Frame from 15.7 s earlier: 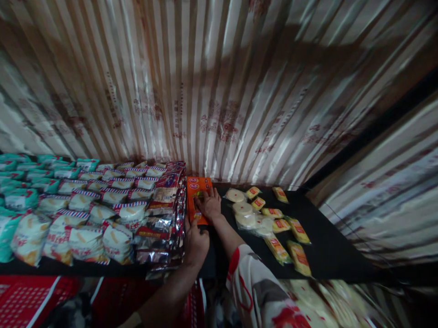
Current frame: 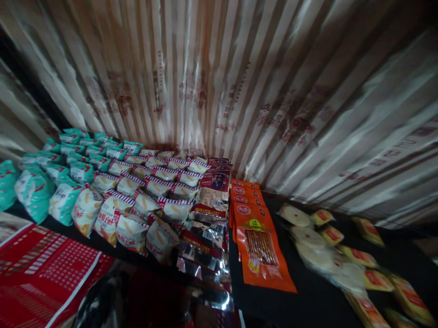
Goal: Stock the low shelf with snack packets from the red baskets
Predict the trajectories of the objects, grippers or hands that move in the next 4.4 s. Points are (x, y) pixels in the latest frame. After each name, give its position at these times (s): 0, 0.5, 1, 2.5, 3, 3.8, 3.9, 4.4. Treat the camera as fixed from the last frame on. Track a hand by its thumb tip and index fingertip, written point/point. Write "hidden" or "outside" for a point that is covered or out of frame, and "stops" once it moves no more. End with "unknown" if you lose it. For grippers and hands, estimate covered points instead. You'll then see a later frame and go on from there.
orange spicy strip snack packet: hidden hidden outside outside (271, 287) (262, 261) stops

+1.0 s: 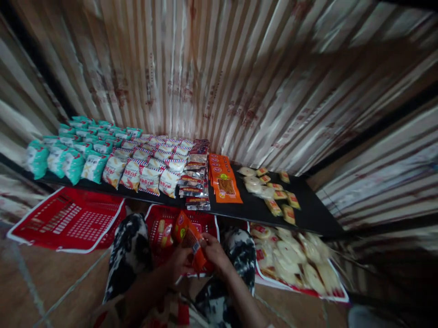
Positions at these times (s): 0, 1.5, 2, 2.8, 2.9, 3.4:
orange spicy strip snack packet: (190, 241) (231, 221) (232, 201) (228, 193) stops
left hand: (195, 248)/(194, 245) (238, 222)/(238, 217) (233, 206)/(228, 197) (231, 200)/(220, 191) (231, 199)/(220, 191) (229, 211)/(226, 200)
right hand: (198, 240)/(195, 242) (248, 223)/(247, 217) (246, 202)/(245, 196) (242, 194)/(240, 190) (241, 193)/(239, 189) (235, 193)/(234, 188)

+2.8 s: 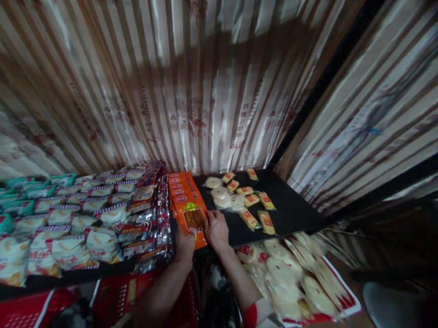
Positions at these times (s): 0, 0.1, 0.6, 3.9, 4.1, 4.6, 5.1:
orange spicy strip snack packet: hidden hidden hidden outside outside outside (198, 284)
left hand: (195, 230)/(183, 220) (195, 230)/(183, 221) (195, 248)/(191, 232) outside outside outside (196, 307)/(199, 289)
right hand: (206, 217)/(206, 211) (204, 217)/(203, 210) (198, 220)/(197, 211) (156, 327)/(160, 312) outside outside (210, 263)/(212, 245)

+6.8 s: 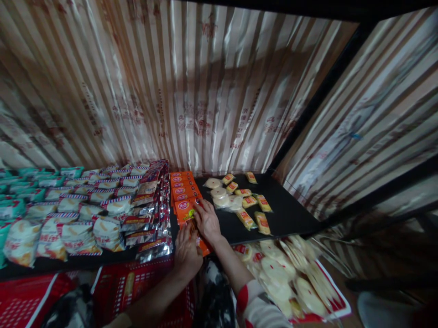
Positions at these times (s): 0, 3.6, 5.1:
orange spicy strip snack packet: hidden outside (200, 237)
left hand: (195, 249)/(196, 229) outside (197, 248)/(190, 230)
right hand: (197, 213)/(194, 204) outside/(139, 325) (209, 226)/(209, 217)

